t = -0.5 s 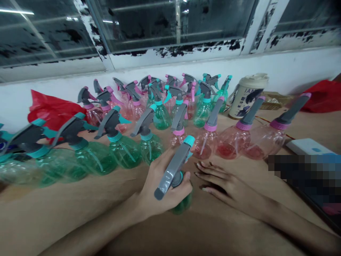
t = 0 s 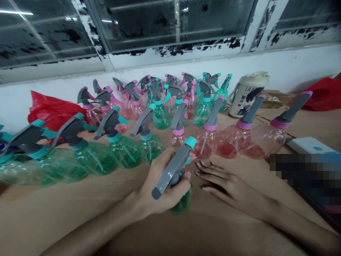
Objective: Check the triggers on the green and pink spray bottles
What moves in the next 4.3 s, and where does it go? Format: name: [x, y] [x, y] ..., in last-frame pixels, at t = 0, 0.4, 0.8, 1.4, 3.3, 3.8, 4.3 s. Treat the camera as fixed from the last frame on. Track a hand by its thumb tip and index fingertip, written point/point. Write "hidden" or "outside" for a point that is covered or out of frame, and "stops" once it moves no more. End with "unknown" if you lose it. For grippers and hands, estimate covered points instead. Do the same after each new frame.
green spray bottle with grey and teal trigger: [178, 186] [179, 186] [176, 184] [176, 183] hidden [16, 168] [16, 168]
green spray bottle with grey and teal trigger: [15, 168] [15, 168] [15, 168] [15, 168] [15, 168] [13, 179] hidden
left hand: [187, 172]/[188, 166] [190, 174]/[192, 155] [199, 183]/[190, 154] [179, 196]/[178, 173] unknown
right hand: [207, 191]/[196, 176] [208, 191]/[196, 176] [207, 191]/[196, 176] [202, 200]/[195, 175] [129, 232]/[127, 221] [145, 236]/[136, 223] [143, 251]/[132, 235]

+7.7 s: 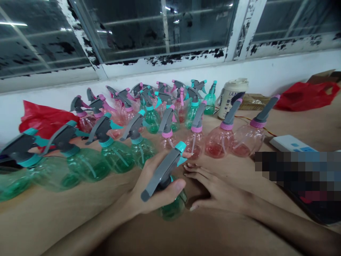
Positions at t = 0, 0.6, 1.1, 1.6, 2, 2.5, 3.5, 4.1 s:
green spray bottle with grey and teal trigger: [169, 192] [167, 184] [166, 179] stops
left hand: [182, 180]/[190, 158] [178, 164]/[180, 166] [179, 163]/[181, 153] [180, 166]/[184, 151] [178, 163]/[180, 158] [178, 162]/[180, 157] [175, 164]/[176, 164] [176, 165]/[178, 161]
right hand: [196, 212]/[185, 174] [195, 210]/[185, 173] [194, 206]/[185, 173] stops

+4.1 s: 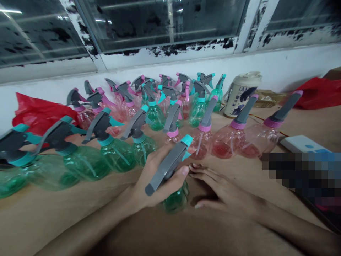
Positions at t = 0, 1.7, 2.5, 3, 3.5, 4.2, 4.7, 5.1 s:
green spray bottle with grey and teal trigger: [173, 187] [174, 186] [109, 230] outside [17, 190] [26, 178] [18, 176] [18, 176]
green spray bottle with grey and teal trigger: [43, 166] [43, 166] [43, 166] [43, 166] [43, 166] [44, 178] [41, 182] [6, 226]
left hand: [185, 169]/[186, 164] [190, 187]/[187, 155] [92, 254]/[101, 219] outside outside outside outside outside
right hand: [200, 208]/[190, 173] [200, 208]/[190, 175] [169, 231]/[162, 199] [72, 243]/[81, 214] [15, 203]/[33, 170] [25, 191]/[42, 158] [24, 198]/[43, 167] outside/[14, 205]

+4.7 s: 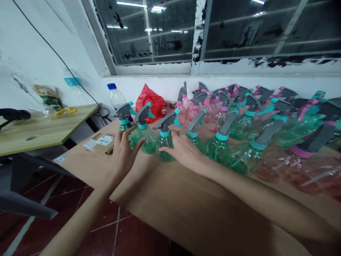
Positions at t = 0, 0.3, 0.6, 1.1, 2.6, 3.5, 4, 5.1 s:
green spray bottle with grey and teal trigger: [166, 142] [160, 161] [178, 207] [283, 224] [318, 198] [326, 200] [333, 201] [324, 201]
left hand: [144, 139]/[136, 128] [154, 168]/[148, 149] [194, 193]/[187, 159] [298, 209]/[307, 194] [333, 186]/[337, 176] outside outside [335, 190]/outside
right hand: [162, 148]/[169, 132] [160, 172]/[164, 150] [178, 234]/[173, 187] [297, 248]/[273, 198] [309, 219]/[287, 194] [309, 217]/[295, 195] [308, 217]/[300, 194] [312, 219]/[297, 196]

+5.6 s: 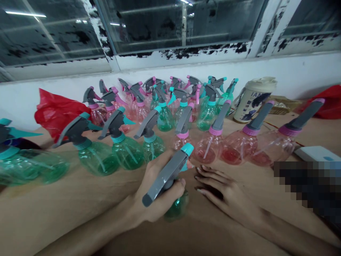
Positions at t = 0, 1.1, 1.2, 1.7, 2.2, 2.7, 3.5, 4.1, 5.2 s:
green spray bottle with grey and teal trigger: [174, 193] [175, 191] [175, 192] [174, 192] [175, 189] [175, 189] [175, 190] [179, 189] [59, 197]
left hand: [181, 179]/[183, 176] [182, 177]/[186, 175] [185, 176]/[187, 171] [184, 173]/[188, 168] [182, 172]/[186, 163] [185, 172]/[189, 157] [187, 172]/[190, 163] [198, 189]/[190, 157] [36, 200]/[40, 190]
right hand: [204, 191]/[195, 179] [204, 190]/[195, 178] [204, 191]/[196, 178] [204, 191]/[196, 178] [204, 191]/[196, 178] [204, 191]/[196, 178] [204, 191]/[196, 178] [204, 190]/[195, 179] [114, 191]/[116, 178]

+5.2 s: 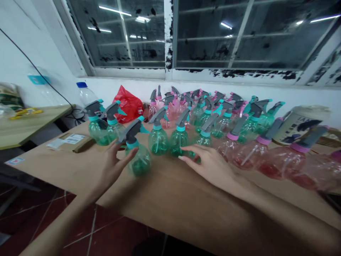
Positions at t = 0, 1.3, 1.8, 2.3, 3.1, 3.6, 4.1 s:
green spray bottle with grey and teal trigger: [137, 154] [138, 130] stops
green spray bottle with grey and teal trigger: [158, 137] [156, 138] [160, 162] [211, 187] [229, 171] [228, 169] [227, 168]
left hand: [136, 149]/[133, 145] [130, 139]/[125, 127] [164, 161]/[158, 137] [233, 171]/[232, 155] [240, 160]/[248, 155] [238, 158]/[241, 154] [236, 159]/[239, 151]
right hand: [184, 157]/[181, 151] [153, 141]/[161, 131] [161, 171]/[164, 151] [218, 210]/[215, 176] [246, 193]/[238, 176] unknown

